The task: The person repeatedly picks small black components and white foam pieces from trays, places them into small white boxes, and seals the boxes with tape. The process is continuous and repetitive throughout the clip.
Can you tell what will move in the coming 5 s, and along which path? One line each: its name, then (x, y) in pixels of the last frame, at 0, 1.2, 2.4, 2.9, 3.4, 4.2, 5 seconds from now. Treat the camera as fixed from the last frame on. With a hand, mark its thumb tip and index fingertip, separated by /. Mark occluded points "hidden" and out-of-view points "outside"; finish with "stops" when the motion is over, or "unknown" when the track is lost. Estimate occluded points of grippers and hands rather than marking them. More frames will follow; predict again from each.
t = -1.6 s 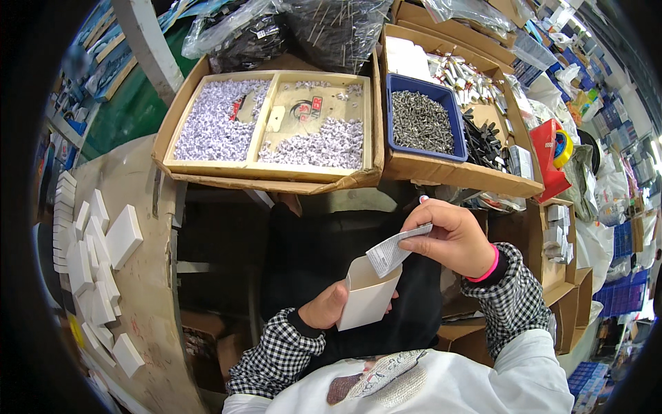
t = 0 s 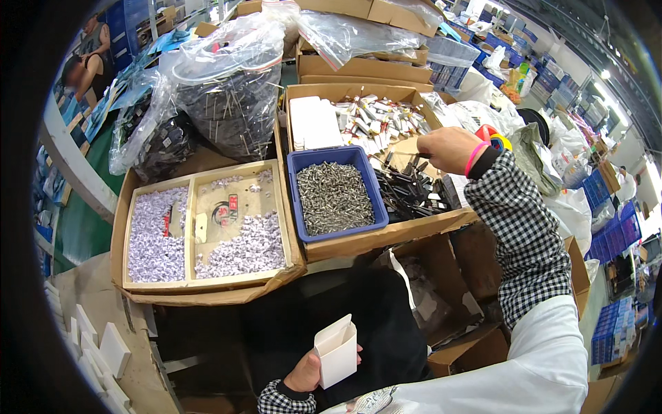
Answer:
small white cardboard box: (337, 352) (328, 352) (337, 348) (330, 361) (317, 352) (315, 349) (309, 348)
small black component: hidden hidden (389, 237) (321, 369) (319, 357) (316, 351) hidden
left hand: (310, 352)/(350, 334) (298, 376)/(342, 325) (318, 378)/(342, 319) (320, 387)/(337, 323) (299, 387)/(327, 318) (294, 380)/(324, 319) (295, 387)/(311, 316)
right hand: (430, 158)/(423, 152) (423, 152)/(424, 147) (400, 232)/(398, 229) (335, 356)/(320, 345) (332, 324)/(324, 310) (335, 196)/(334, 190) (315, 331)/(306, 326)

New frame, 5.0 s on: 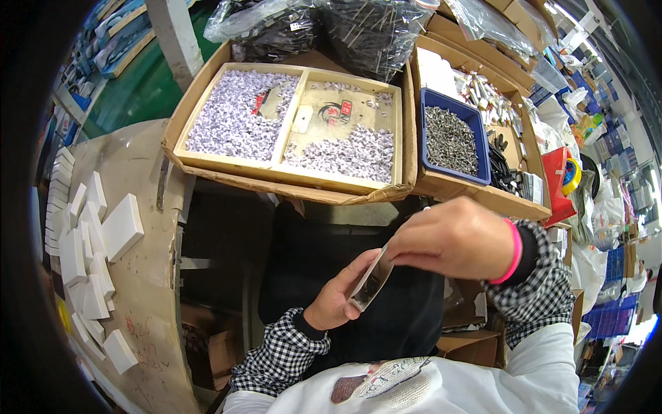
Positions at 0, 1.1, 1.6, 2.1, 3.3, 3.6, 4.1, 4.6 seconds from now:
small white cardboard box: (372, 279) (347, 273) (338, 271) (330, 270) (378, 308) (374, 326) (372, 331) (374, 333)
small black component: hidden (344, 281) (336, 279) (328, 277) hidden hidden hidden hidden
left hand: (350, 317)/(378, 248) (324, 308)/(356, 247) (312, 302)/(346, 244) (307, 302)/(338, 242) (356, 294)/(365, 279) (357, 316)/(360, 304) (353, 311)/(355, 304) (367, 319)/(368, 305)
right hand: (408, 257)/(402, 249) (335, 128)/(338, 123) (270, 118)/(270, 116) (272, 113)/(275, 111) (396, 299)/(404, 276) (392, 316)/(392, 305) (391, 321)/(387, 310) (388, 322)/(381, 308)

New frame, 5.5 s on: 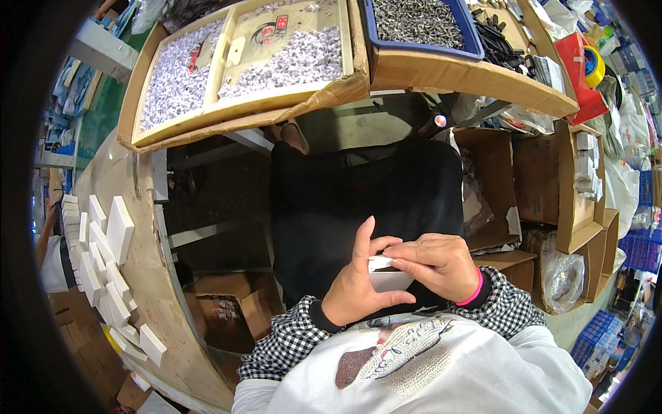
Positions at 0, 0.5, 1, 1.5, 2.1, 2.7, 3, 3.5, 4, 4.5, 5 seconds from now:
small white cardboard box: (387, 274) (386, 272) (383, 271) (378, 270) (364, 263) (364, 264) (364, 264) (370, 261) (366, 260) (367, 258) (372, 248)
piece of clear tape: hidden hidden hidden hidden hidden (599, 87) (593, 102) (573, 110) (373, 245) (364, 245) hidden
left hand: (410, 300)/(369, 217) (395, 279)/(388, 237) (385, 277)/(379, 256) (378, 271)/(376, 258) (353, 249)/(351, 240) unknown
right hand: (399, 266)/(391, 254) (399, 270)/(390, 247) (397, 270)/(393, 249) (397, 263)/(385, 251) (608, 105)/(607, 101) (608, 90)/(599, 93) (603, 112)/(593, 111) (575, 120)/(568, 116) (388, 240)/(385, 212) (373, 242)/(373, 223) (370, 260)/(369, 251)

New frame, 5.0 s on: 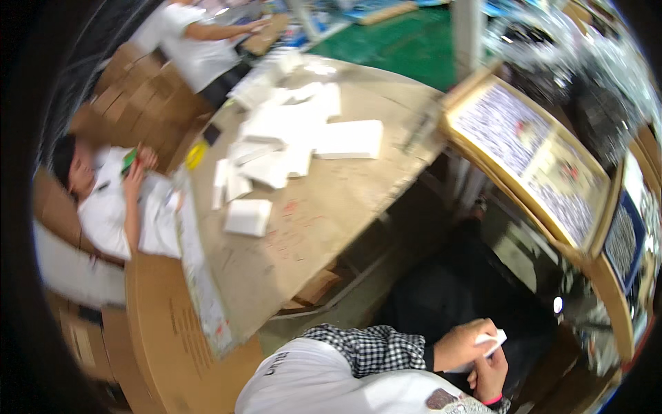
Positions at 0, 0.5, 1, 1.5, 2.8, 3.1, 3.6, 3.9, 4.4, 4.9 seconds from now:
small white cardboard box: (486, 346) (367, 176) (331, 207) stops
small white cardboard box: hidden hidden hidden (635, 196) (644, 191) (617, 265) (520, 353) (513, 354) (497, 381) (508, 352)
left hand: (490, 344)/(491, 336) (376, 214)/(383, 192) (337, 212)/(338, 186) (500, 331)/(508, 323) (498, 327)/(505, 318) (513, 324)/(529, 286) (488, 388)/(527, 331) (473, 384)/(520, 331) (450, 382)/(495, 388) (497, 353)/(505, 320)
right hand: (477, 352)/(478, 345) (491, 334)/(490, 323) (562, 337)/(559, 326) (644, 228)/(642, 226) (651, 197)/(647, 204) (625, 291)/(617, 286) (522, 355)/(537, 341) (503, 368)/(521, 356) (498, 393)/(505, 364) (513, 361)/(521, 338)

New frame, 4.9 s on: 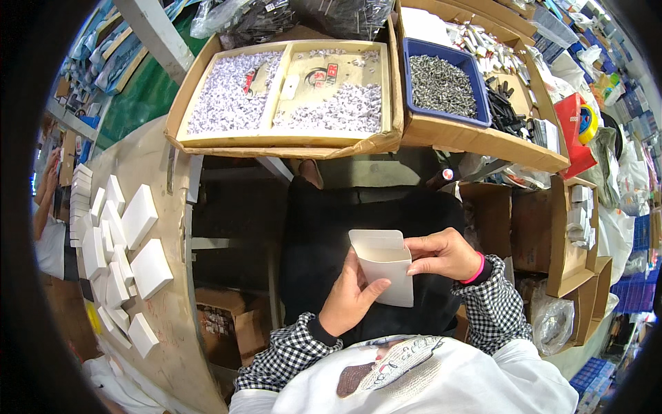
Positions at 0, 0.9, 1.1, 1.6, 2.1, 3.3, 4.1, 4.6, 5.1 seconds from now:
small white cardboard box: (384, 269) (369, 280) (374, 279) (372, 283) (377, 282) (396, 279) (384, 273) (368, 280) (365, 282)
left hand: (382, 275)/(368, 240) (354, 286)/(350, 263) (359, 284)/(357, 267) (357, 275)/(357, 257) (361, 277)/(363, 270) (417, 301)/(381, 246) (406, 288)/(363, 242) (366, 283)/(354, 254) (366, 282)/(351, 257)
right hand: (408, 269)/(396, 243) (392, 276)/(389, 263) (398, 273)/(396, 251) (393, 269)/(391, 255) (391, 275)/(385, 261) (398, 274)/(393, 258) (391, 279)/(384, 251) (377, 276)/(379, 250) (377, 277)/(378, 255)

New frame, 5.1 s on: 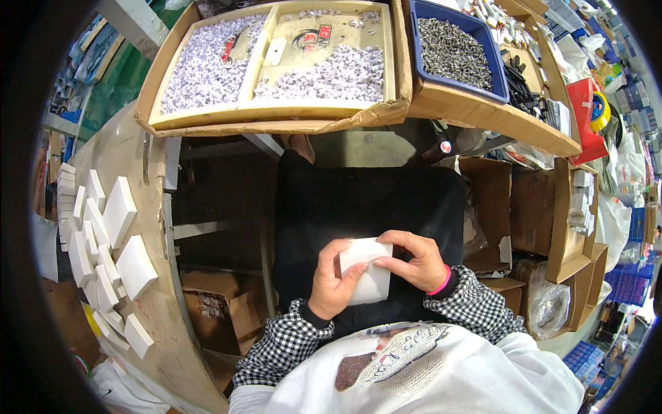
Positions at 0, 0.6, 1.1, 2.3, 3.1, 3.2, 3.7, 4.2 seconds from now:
piece of clear tape: hidden hidden hidden (598, 148) (415, 228) (381, 248) (365, 254) (366, 256)
left hand: (366, 269)/(349, 242) (363, 267)/(352, 245) (359, 251)/(356, 235) (355, 247)/(350, 228) (365, 259)/(358, 239) (367, 262)/(359, 240) (365, 274)/(361, 239) (366, 277)/(364, 249)
right hand: (378, 264)/(379, 239) (377, 261)/(375, 240) (398, 238)/(391, 225) (603, 156)/(593, 158) (428, 232)/(419, 241) (397, 243)/(390, 255) (375, 246)/(368, 260) (370, 254)/(374, 269)

